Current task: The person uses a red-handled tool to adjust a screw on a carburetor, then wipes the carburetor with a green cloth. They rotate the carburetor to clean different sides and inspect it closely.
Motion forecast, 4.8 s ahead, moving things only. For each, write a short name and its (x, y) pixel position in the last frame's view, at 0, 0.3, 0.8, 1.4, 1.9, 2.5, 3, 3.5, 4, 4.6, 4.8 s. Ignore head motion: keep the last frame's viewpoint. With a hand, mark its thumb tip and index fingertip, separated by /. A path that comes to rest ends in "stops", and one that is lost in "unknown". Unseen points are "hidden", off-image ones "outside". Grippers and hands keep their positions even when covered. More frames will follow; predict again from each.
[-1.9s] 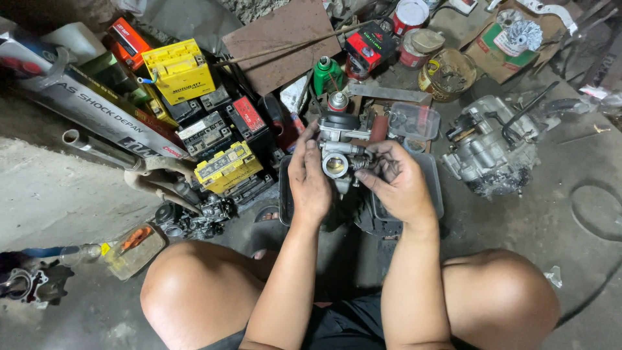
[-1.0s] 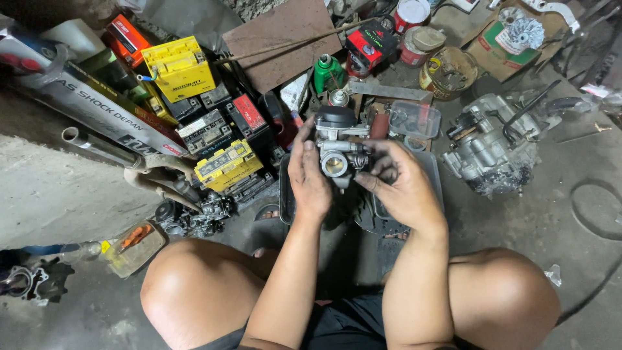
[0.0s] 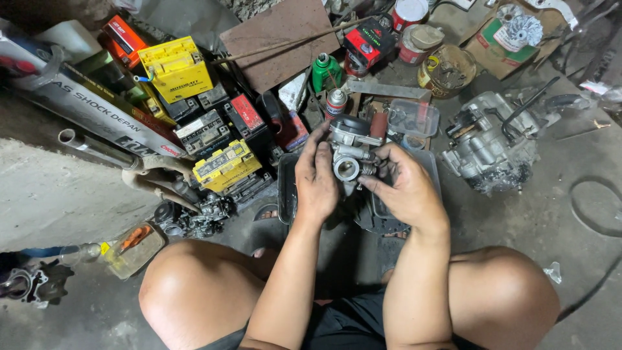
left hand: (319, 144)/(328, 122) (317, 146)/(325, 123) (319, 146)/(328, 124) (312, 143)/(320, 122) (313, 145)/(321, 124) (320, 146)/(331, 126) (318, 145)/(326, 125) (316, 145)/(323, 123) (310, 145)/(316, 122) (310, 148)/(315, 125) (314, 147)/(320, 123)
right hand: (357, 184)/(370, 167) (358, 179)/(369, 152) (356, 178)/(366, 161) (354, 171)/(370, 153) (369, 176)/(373, 156) (371, 170)/(378, 160) (376, 168)/(376, 157) (357, 174)/(365, 161) (356, 166)/(367, 155) (351, 169)/(356, 163) (351, 172)/(355, 158)

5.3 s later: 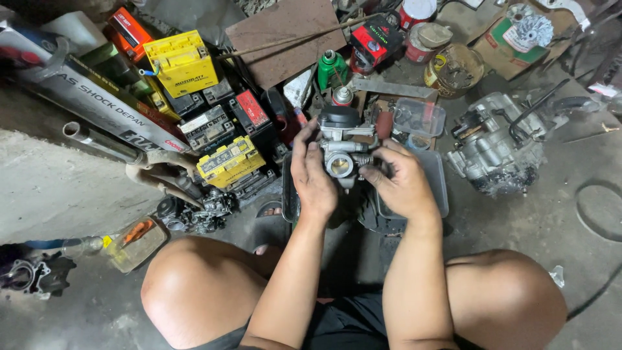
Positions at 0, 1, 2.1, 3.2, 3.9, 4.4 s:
right hand: (359, 169)/(366, 160) (358, 165)/(365, 158) (363, 167)/(370, 147) (362, 167)/(369, 149) (362, 168)/(369, 162) (358, 173)/(371, 153)

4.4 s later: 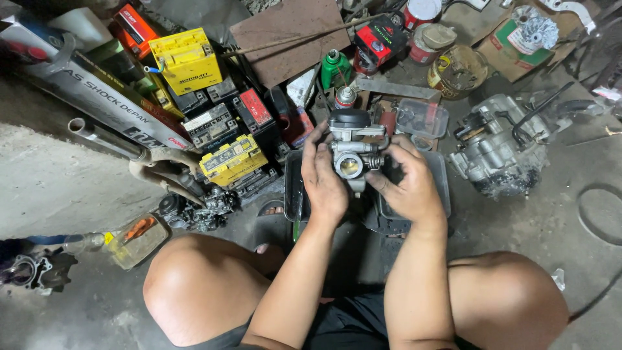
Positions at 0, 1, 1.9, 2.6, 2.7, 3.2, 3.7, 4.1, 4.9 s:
right hand: (361, 174)/(374, 153) (367, 174)/(376, 153) (360, 164)/(370, 146) (363, 165)/(371, 151) (362, 164)/(374, 146) (363, 161)/(369, 160) (364, 168)/(378, 154) stops

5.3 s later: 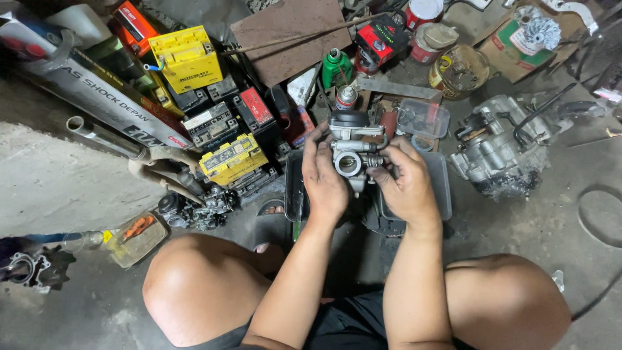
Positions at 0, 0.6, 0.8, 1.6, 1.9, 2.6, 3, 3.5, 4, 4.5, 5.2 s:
silver carburetor with black cap: (354, 153) (346, 151) (343, 154) (333, 166) (340, 171) (351, 174) stops
left hand: (321, 145)/(327, 122) (313, 142)/(324, 126) (295, 125)/(342, 120) (307, 150)/(361, 146) (311, 153)/(364, 149) (324, 158)/(376, 154) (330, 158)/(381, 153) (328, 158)/(377, 154) stops
right hand: (364, 165)/(371, 155) (385, 150)/(382, 151) (387, 145)/(390, 139) (354, 172)/(355, 152) (356, 181)/(370, 151) (366, 178)/(374, 134) (362, 182)/(363, 130) (360, 183)/(358, 127) (357, 184)/(355, 128) (363, 181)/(356, 128) (362, 185)/(362, 123)

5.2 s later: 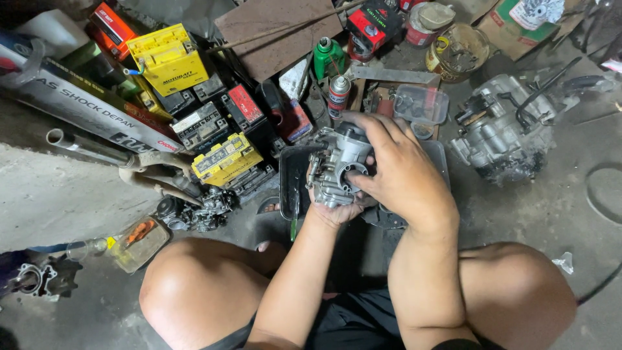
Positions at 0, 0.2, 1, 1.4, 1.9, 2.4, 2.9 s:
silver carburetor with black cap: (340, 165) (343, 166) (333, 155) (328, 156) (334, 147) (365, 139) (348, 155)
left hand: (320, 152)/(364, 143) (322, 152)/(366, 143) (307, 146)/(345, 133) (304, 149)/(326, 135) (309, 146)/(328, 128) (370, 161)/(343, 121) (332, 143)/(339, 135)
right hand: (351, 180)/(348, 116) (355, 177)/(354, 116) (370, 141)/(390, 154) (349, 176)/(337, 160) (368, 177)/(363, 152) (343, 158)/(365, 114) (336, 179)/(344, 133)

